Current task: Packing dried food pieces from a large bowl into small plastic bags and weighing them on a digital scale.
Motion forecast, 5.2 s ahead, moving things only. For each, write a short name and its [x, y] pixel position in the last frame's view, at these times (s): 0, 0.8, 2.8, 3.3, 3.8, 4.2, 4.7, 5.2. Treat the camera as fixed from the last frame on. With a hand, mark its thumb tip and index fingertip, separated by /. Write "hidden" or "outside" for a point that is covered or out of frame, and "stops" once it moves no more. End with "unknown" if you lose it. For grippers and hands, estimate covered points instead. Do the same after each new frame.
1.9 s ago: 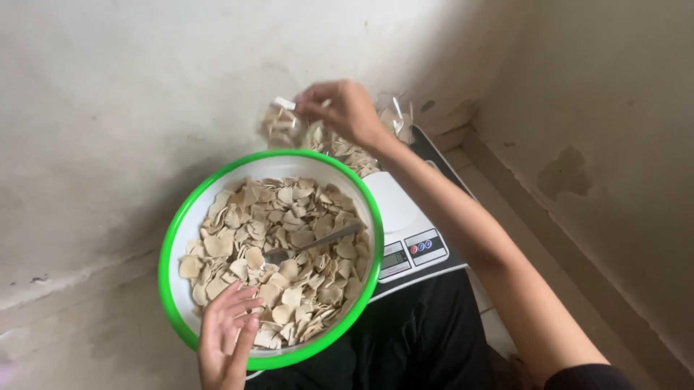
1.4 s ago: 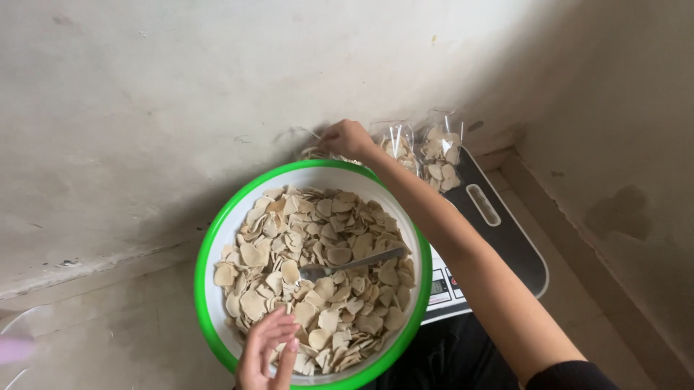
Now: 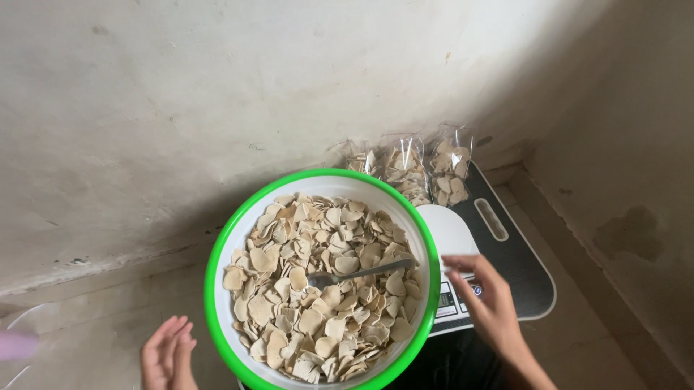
filled clear plastic bag of dried chips: hidden hidden [321, 154] [322, 155] [316, 144] [303, 138] [293, 123] [310, 107]
left hand: [185, 342]/[171, 325] [260, 186]/[263, 169] [285, 201]/[287, 182] [295, 200]/[297, 182] [294, 176]/[297, 171] [281, 169]/[282, 165] [284, 147]/[287, 143] [301, 147]/[287, 114]
right hand: [450, 275]/[444, 262] [491, 309]/[484, 299] unknown

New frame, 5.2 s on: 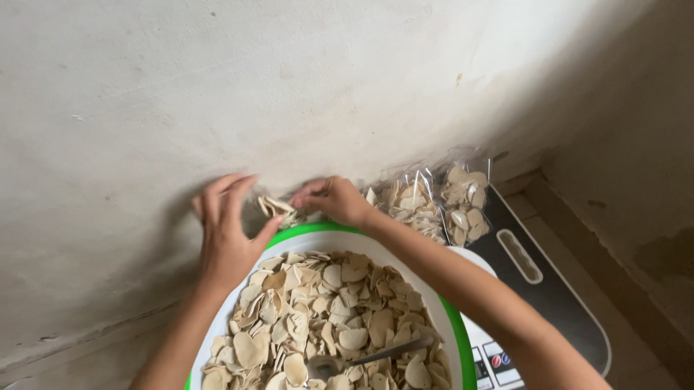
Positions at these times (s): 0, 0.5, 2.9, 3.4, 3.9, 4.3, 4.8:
filled clear plastic bag of dried chips: [278, 209] [287, 213] outside stops
left hand: [282, 213]/[259, 178] [281, 226]/[281, 215] outside outside outside outside outside
right hand: [292, 206]/[287, 202] [302, 210]/[297, 202] outside outside outside outside outside

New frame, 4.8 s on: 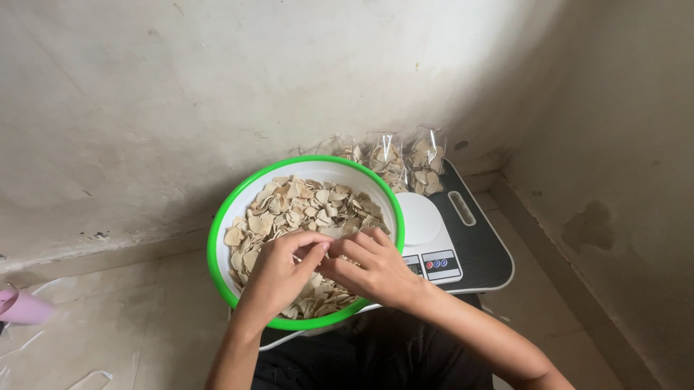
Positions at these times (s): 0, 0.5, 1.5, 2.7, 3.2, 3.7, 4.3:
small clear plastic bag: [323, 284] [318, 281] [346, 276] [319, 257] [326, 249] [331, 243] [293, 236]
left hand: [324, 250]/[331, 244] [307, 240]/[324, 236] [316, 251]/[322, 245] [234, 322]/[288, 252] [306, 284]/[308, 249] [301, 280]/[314, 248] [331, 271]/[294, 235]
right hand: [326, 266]/[327, 259] [344, 262]/[343, 250] [341, 267]/[332, 245] [331, 255]/[342, 250] [327, 272]/[337, 262] [328, 273]/[324, 263] [329, 234]/[309, 234]

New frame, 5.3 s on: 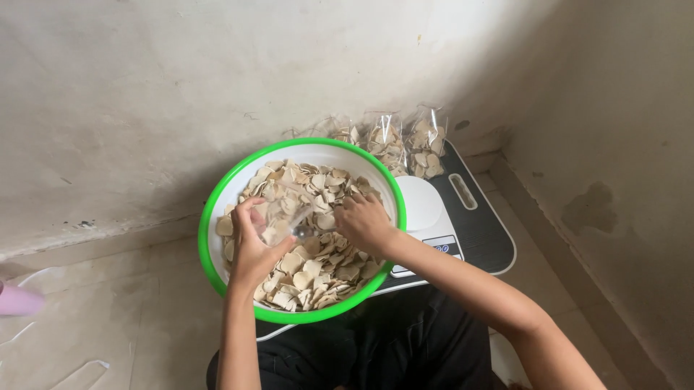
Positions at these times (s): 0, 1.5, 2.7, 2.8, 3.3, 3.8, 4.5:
small clear plastic bag: [284, 214] [276, 219] [282, 219] [282, 219] [274, 198] [286, 183] [292, 186]
metal spoon: [323, 227] [334, 185] [276, 181] [269, 196] [250, 169] [324, 132] [335, 160]
left hand: [290, 242]/[263, 203] [297, 245]/[258, 205] [308, 244]/[265, 207] [311, 245]/[254, 201] [312, 214]/[232, 180] [310, 209]/[275, 172] [304, 214]/[272, 169]
right hand: [340, 230]/[343, 219] [352, 172]/[343, 172] [296, 192]/[304, 184] [294, 198]/[303, 194] [285, 183]/[290, 184] [336, 139]/[344, 137] [350, 203]/[337, 208]

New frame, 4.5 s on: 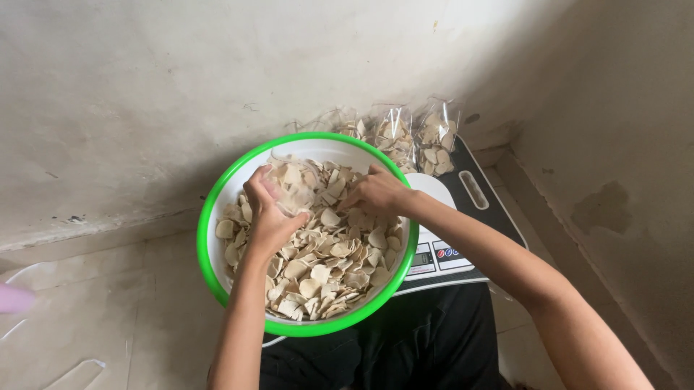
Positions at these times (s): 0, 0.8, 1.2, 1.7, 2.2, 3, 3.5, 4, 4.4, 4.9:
small clear plastic bag: [293, 186] [288, 183] [291, 189] [275, 186] [268, 179] [272, 178] [270, 179] [268, 179] [255, 177] [263, 172]
metal spoon: [341, 161] [356, 203] [316, 152] [275, 146] [342, 174] [339, 188] [337, 202] [278, 126] [341, 154] [355, 182]
left hand: [306, 217]/[272, 168] [303, 213]/[267, 162] [308, 214]/[267, 164] [296, 205]/[256, 161] [292, 202]/[246, 165] [297, 205]/[252, 166] [302, 204]/[254, 164] [293, 207]/[241, 162] [289, 199]/[231, 161] [294, 200]/[240, 161]
right hand: [354, 203]/[341, 208] [373, 186]/[355, 190] [345, 131]/[331, 134] [316, 137]/[296, 136] [356, 162]/[348, 169] [343, 229]/[329, 231] [358, 185]/[340, 194] [307, 122]/[287, 114] [362, 141]/[353, 146] [361, 225]/[349, 225]

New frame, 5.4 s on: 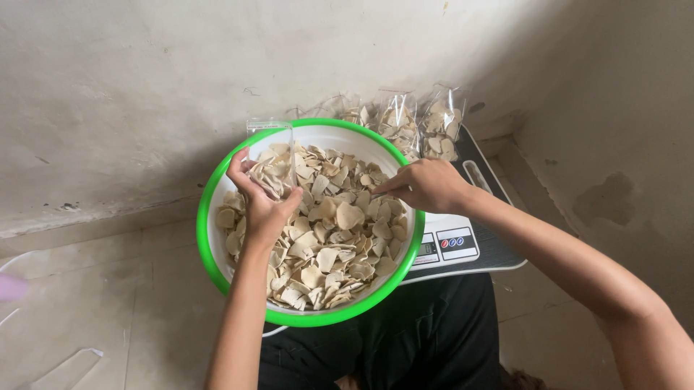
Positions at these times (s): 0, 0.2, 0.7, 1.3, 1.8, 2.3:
small clear plastic bag: [272, 163] [273, 165] [275, 168] [269, 164] [287, 169] [310, 170]
metal spoon: [376, 195] [368, 194] [332, 135] [356, 115] [326, 212] [326, 212]
left hand: [301, 192]/[248, 151] [301, 193]/[250, 151] [301, 191]/[250, 150] [303, 191]/[248, 147] [306, 193]/[274, 166] [315, 183]/[303, 168]
right hand: [394, 193]/[380, 193] [394, 191]/[379, 190] [363, 130]/[345, 130] [382, 123]/[379, 127] [307, 213]/[310, 176] [311, 199]/[322, 175]

